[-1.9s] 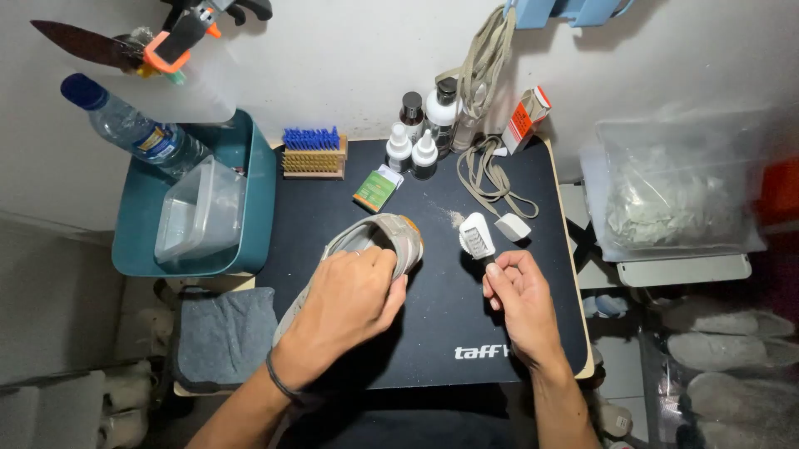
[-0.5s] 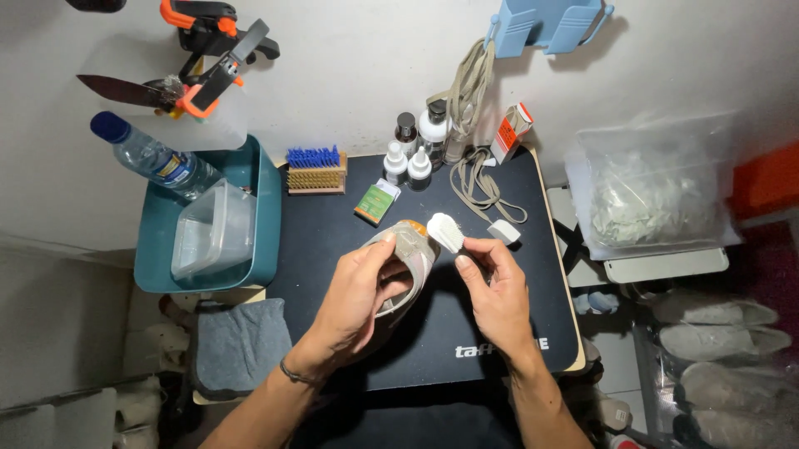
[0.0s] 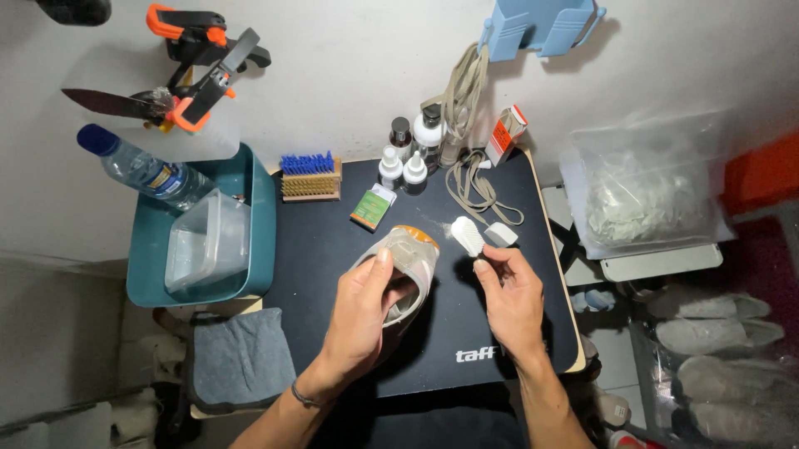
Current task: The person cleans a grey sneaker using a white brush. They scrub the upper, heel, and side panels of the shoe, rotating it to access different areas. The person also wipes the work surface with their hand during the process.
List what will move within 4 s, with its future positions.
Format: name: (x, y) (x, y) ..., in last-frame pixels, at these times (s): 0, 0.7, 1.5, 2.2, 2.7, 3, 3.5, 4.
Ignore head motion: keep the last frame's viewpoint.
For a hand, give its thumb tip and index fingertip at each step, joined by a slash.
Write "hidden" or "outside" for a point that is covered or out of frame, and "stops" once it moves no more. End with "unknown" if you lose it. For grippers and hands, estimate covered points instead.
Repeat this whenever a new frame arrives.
grey sneaker: (399, 281) (404, 280) (394, 279) (394, 287) (363, 291) stops
white brush with black handle: (476, 246) (441, 256) (454, 257) (439, 254) (481, 249) (475, 272) (462, 293) (447, 284)
left hand: (394, 245)/(424, 252) (399, 243)/(433, 246) (384, 241)/(418, 248) (396, 247)/(430, 251) (419, 271)/(391, 301) (442, 297)/(392, 310) (427, 339)/(413, 335) (426, 346)/(409, 340)
right hand: (479, 262)/(483, 250) (449, 271)/(447, 260) (456, 277)/(461, 265) (449, 269)/(447, 257) (492, 266)/(490, 253) (482, 282)/(477, 269) (469, 292)/(458, 290) (454, 283)/(445, 283)

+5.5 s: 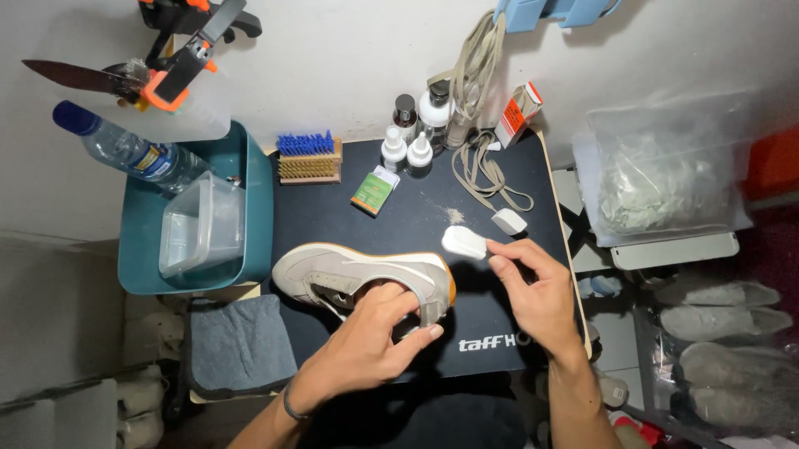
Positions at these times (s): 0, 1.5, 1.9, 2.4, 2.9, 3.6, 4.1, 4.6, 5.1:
grey sneaker: (362, 281) (352, 270) (355, 267) (379, 269) (355, 287) (363, 290) (366, 300) (371, 311) (355, 290)
white brush with black handle: (478, 248) (456, 267) (462, 261) (464, 245) (447, 271) (463, 243) (443, 255) (444, 250) (460, 245)
left hand: (437, 331)/(417, 328) (425, 293)/(419, 290) (430, 283)/(414, 279) (402, 249)/(403, 243) (373, 223)/(370, 232) (388, 239)/(384, 244) (400, 256)/(398, 262) (410, 277)/(421, 283) (415, 289)/(408, 297)
right hand: (494, 259)/(487, 247) (465, 282)/(460, 267) (468, 271)/(467, 259) (472, 260)/(475, 246) (455, 279)/(453, 264) (473, 251)/(470, 239) (450, 260)/(446, 249) (453, 258)/(448, 245) (469, 256)/(467, 243)

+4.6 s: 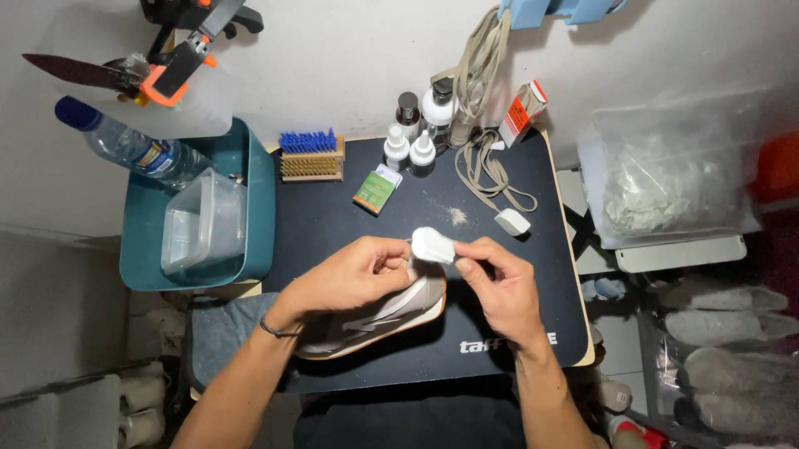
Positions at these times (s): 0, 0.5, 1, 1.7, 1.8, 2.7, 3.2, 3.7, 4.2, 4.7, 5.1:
grey sneaker: (372, 312) (358, 290) (352, 301) (357, 296) (360, 284) (341, 277) (344, 283) (338, 291) (342, 291) (350, 294) (351, 290)
white brush with black handle: (447, 251) (464, 246) (457, 265) (475, 256) (480, 252) (508, 268) (515, 270) stops
left hand: (412, 278)/(423, 284) (417, 290)/(410, 298) (426, 306)/(421, 301) (442, 301)/(426, 303) (440, 308)/(419, 316) (377, 323)/(366, 322) (388, 332)/(366, 336) (389, 366)/(372, 367) (396, 363)/(380, 360) (382, 275)/(389, 271) (389, 273)/(391, 272)
right hand: (456, 259)/(451, 246) (472, 258)/(470, 244) (468, 275)/(459, 267) (471, 275)/(463, 272) (476, 269)/(468, 268) (515, 285)/(518, 269) (400, 363)/(388, 331) (391, 314)/(364, 282) (404, 289)/(393, 249) (419, 289)/(416, 248) (427, 319)/(432, 278)

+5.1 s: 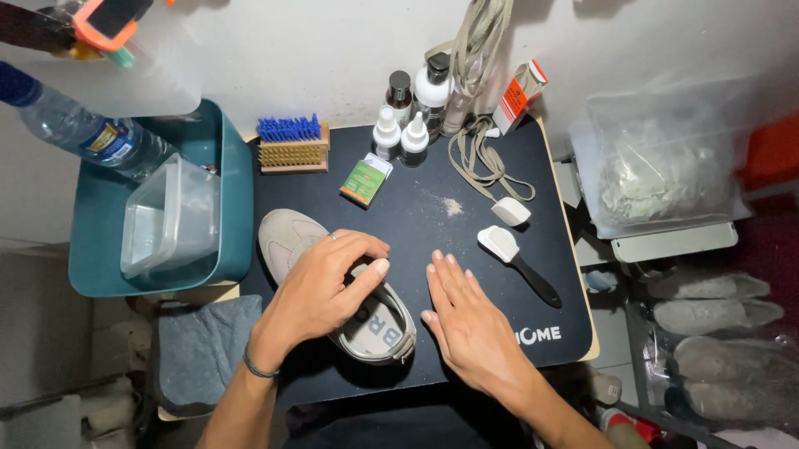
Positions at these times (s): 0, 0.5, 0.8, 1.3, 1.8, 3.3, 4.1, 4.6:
left hand: (384, 263)/(386, 264) (384, 261)/(388, 263) (378, 243)/(384, 248) (361, 199)/(367, 225) (337, 207)/(359, 206) (322, 216)/(339, 216) (331, 223)/(342, 222) (325, 222)/(337, 223)
right hand: (425, 316)/(428, 271) (422, 291)/(430, 246) (398, 292)/(401, 249) (382, 266)/(375, 226) (391, 238)/(400, 199) (416, 280)/(428, 243) (394, 261)/(398, 228) (418, 286)/(425, 248)

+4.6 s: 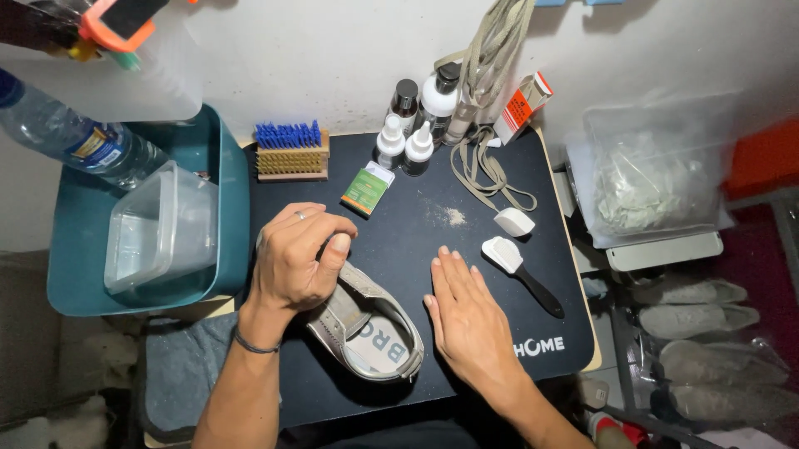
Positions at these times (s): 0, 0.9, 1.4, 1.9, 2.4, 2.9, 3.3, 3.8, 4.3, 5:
right hand: (427, 299)/(435, 261) (436, 287)/(455, 242) (427, 279)/(447, 241) (418, 275)/(423, 235) (392, 293)/(373, 252) (382, 262)/(386, 217) (377, 268)/(385, 221) (390, 242)/(413, 200) (396, 238)/(423, 200) (393, 264)/(402, 221)

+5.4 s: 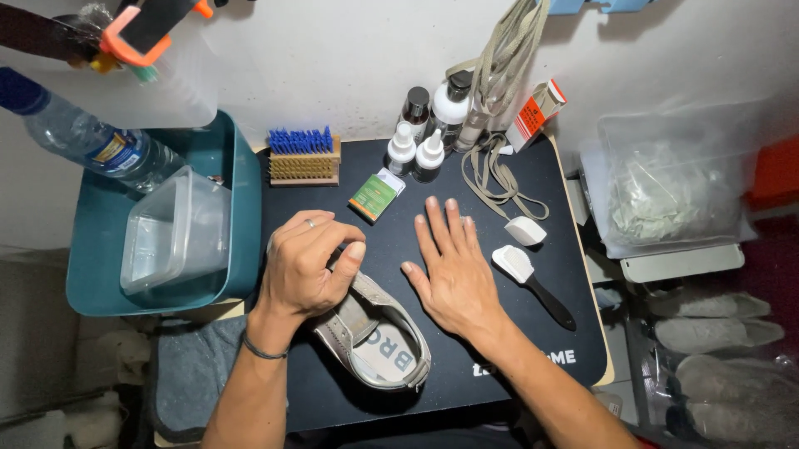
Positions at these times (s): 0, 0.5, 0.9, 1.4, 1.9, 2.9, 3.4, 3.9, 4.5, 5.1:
right hand: (403, 266)/(421, 219) (413, 253)/(448, 211) (414, 257)/(432, 214) (418, 284)/(437, 237) (422, 278)/(436, 238) (435, 281)/(448, 243) (421, 299)/(429, 261) (425, 288)/(437, 245) (449, 309)/(456, 276) (440, 284)/(453, 250)

